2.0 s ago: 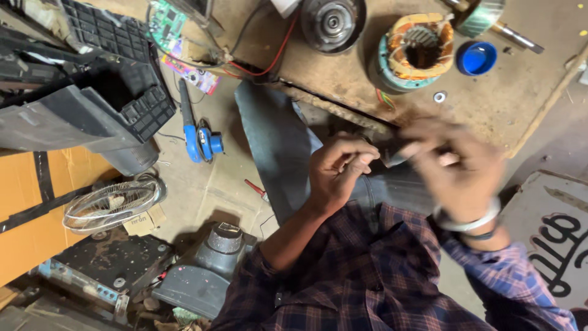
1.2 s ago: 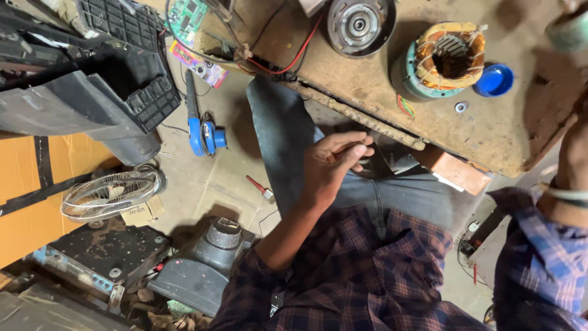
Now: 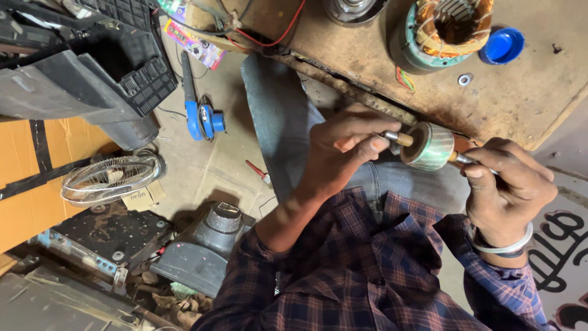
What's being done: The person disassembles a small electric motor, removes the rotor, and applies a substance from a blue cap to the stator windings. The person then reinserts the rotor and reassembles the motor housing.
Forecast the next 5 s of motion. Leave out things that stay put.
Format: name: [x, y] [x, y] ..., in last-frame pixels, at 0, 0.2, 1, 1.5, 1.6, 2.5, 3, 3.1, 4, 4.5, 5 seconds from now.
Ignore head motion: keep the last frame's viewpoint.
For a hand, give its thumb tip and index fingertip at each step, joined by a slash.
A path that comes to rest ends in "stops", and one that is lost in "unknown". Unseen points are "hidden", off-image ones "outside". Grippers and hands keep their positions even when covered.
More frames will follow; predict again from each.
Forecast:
green motor rotor with steel shaft: [428, 146] [429, 144] [434, 145] [417, 159] [419, 160] [500, 144] [545, 134] [542, 133] [459, 153] [456, 154] [534, 119]
small silver washer: [464, 80] [464, 80] [464, 80] [464, 80] [464, 80] [459, 82] [451, 101] [449, 105] [432, 144] hidden hidden
left hand: [384, 144]/[391, 130] [377, 138]/[386, 120] [381, 142]/[396, 123] [378, 161]/[385, 143] [384, 167]/[393, 147] [445, 88]/[448, 75] [458, 85]/[457, 76] [458, 86]/[456, 78] [417, 147]/[414, 132] [429, 159]/[435, 133] [439, 70]/outside
right hand: [464, 158]/[468, 158] [463, 159]/[466, 159] [467, 156]/[471, 156] [452, 168]/[456, 161] [454, 168]/[454, 164] [535, 171]/[514, 169] [573, 169]/[543, 171] [570, 168]/[542, 169] [497, 166]/[495, 164] [501, 167]/[477, 165] [569, 156]/[543, 156]

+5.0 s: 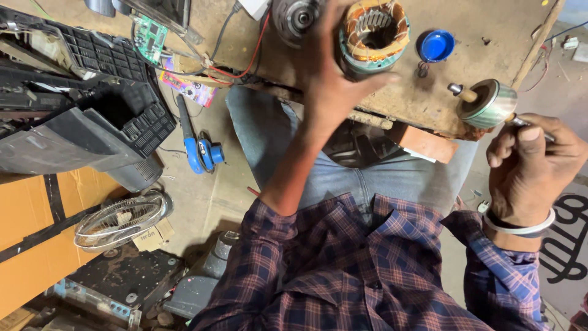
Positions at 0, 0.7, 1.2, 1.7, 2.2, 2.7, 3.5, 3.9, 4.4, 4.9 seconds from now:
green motor rotor with steel shaft: [489, 104] [426, 76] [429, 68] [415, 63] [390, 46] [381, 41] [381, 42] [377, 47] [379, 75] [378, 88]
teal motor housing with copper stator windings: [373, 37] [403, 64] [417, 63] [410, 59] [387, 47] [379, 44] [376, 45] [373, 48] [380, 80] [380, 87]
left hand: [392, 74]/[333, 4] [417, 84]/[382, 38] [422, 77]/[406, 34] [419, 79]/[391, 28] [409, 78]/[360, 8] [410, 73]/outside [410, 77]/[345, 3] [411, 77]/[348, 2] [410, 111]/[359, 51] [410, 112]/[361, 58]
right hand: [532, 134]/[512, 138] [476, 94]/[484, 94] [472, 81]/[481, 80] [440, 76]/[460, 80] [398, 49]/[419, 42] [401, 29]/[390, 16] [391, 26]/[398, 22] [382, 44]/[385, 35] [388, 83]/[405, 62] [390, 93]/[395, 79]

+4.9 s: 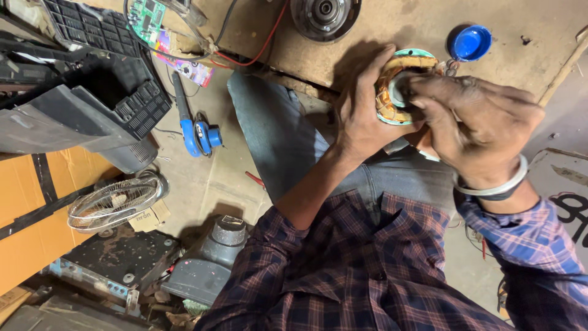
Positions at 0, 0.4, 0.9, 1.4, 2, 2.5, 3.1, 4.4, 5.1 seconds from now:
green motor rotor with steel shaft: [401, 89] [401, 91] [401, 94] [401, 101] [404, 88] [401, 88] [399, 88] [418, 63] [439, 64]
teal motor housing with copper stator windings: [404, 87] [404, 89] [404, 92] [403, 99] [406, 88] [402, 87] [400, 88] [417, 64] [423, 61]
left hand: [428, 112]/[383, 52] [431, 108]/[381, 52] [429, 115]/[377, 53] [428, 112]/[368, 62] [430, 114]/[372, 43] [429, 112]/[366, 43] [436, 114]/[366, 47] [447, 86]/[385, 20] [447, 86]/[388, 20]
right hand: [414, 95]/[422, 81] [412, 108]/[424, 92] [412, 112]/[456, 79] [393, 114]/[424, 67] [419, 96]/[435, 78] [425, 90]/[420, 78] [410, 104]/[420, 79] [425, 69]/[442, 52] [483, 55]/[490, 55]

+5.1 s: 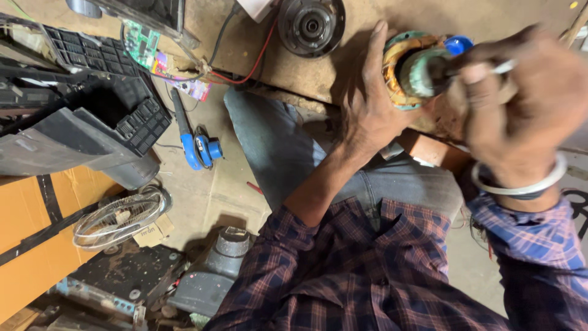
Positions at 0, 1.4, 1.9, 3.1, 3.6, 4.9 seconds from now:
green motor rotor with steel shaft: [426, 73] [499, 105] [481, 100] [487, 103] [500, 71] [415, 59]
teal motor housing with copper stator windings: [412, 70] [386, 48] [386, 48] [386, 48] [397, 45] [411, 58]
left hand: [438, 92]/[374, 33] [436, 89]/[436, 73] [441, 112]/[438, 97] [456, 125]/[451, 90] [422, 72]/outside [433, 89]/[380, 15]
right hand: [467, 63]/[475, 62] [577, 107]/[531, 119] [570, 104]/[526, 115] [568, 117]/[525, 121] [569, 100]/[532, 101] [447, 62]/[463, 60]

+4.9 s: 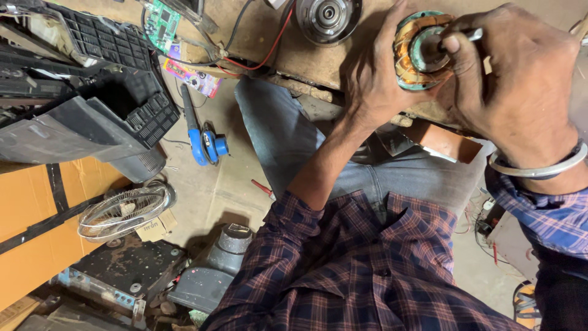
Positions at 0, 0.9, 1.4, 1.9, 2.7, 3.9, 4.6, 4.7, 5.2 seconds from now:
green motor rotor with steel shaft: [429, 49] [421, 48] [417, 52] [420, 58] [424, 59] [423, 60] [421, 68] [422, 68] [421, 62]
teal motor housing with copper stator windings: [424, 51] [418, 50] [414, 52] [417, 57] [424, 58] [419, 67] stops
left hand: [445, 83]/[395, 5] [444, 82]/[388, 6] [444, 79]/[384, 5] [444, 80]/[389, 7] [442, 93]/[384, 5] [436, 100]/[406, 23] [440, 90]/[409, 21] [443, 91]/[409, 21] [435, 94]/[407, 23]
right hand: [462, 51]/[478, 49] [437, 46]/[452, 34] [448, 63]/[444, 44] [444, 70]/[452, 48] [419, 111]/[474, 18] [411, 76]/[448, 53] [413, 109]/[495, 45] [414, 115]/[515, 37] [446, 80]/[462, 53]

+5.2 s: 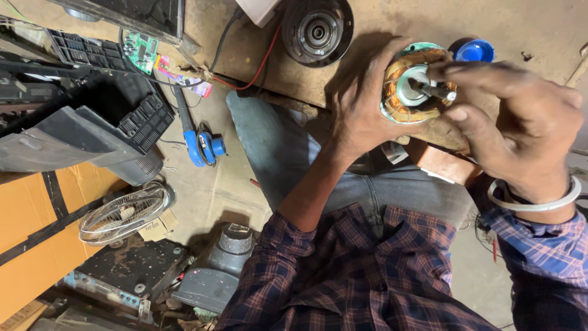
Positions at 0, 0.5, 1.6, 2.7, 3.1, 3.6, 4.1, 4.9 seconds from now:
green motor rotor with steel shaft: [416, 85] [416, 85] [419, 93] [421, 84] [415, 78] [418, 76] [423, 76] [429, 75]
left hand: [432, 110]/[402, 40] [433, 107]/[402, 38] [444, 105]/[405, 46] [433, 106]/[400, 40] [430, 102]/[397, 34] [432, 100]/[401, 31] [436, 106]/[405, 31] [395, 113]/[357, 44]
right hand: [442, 106]/[460, 77] [419, 107]/[482, 75] [431, 86]/[452, 63] [509, 86]/[515, 86] [467, 94]/[471, 87] [470, 85]/[482, 75] [483, 87]/[498, 80] [413, 108]/[483, 30]

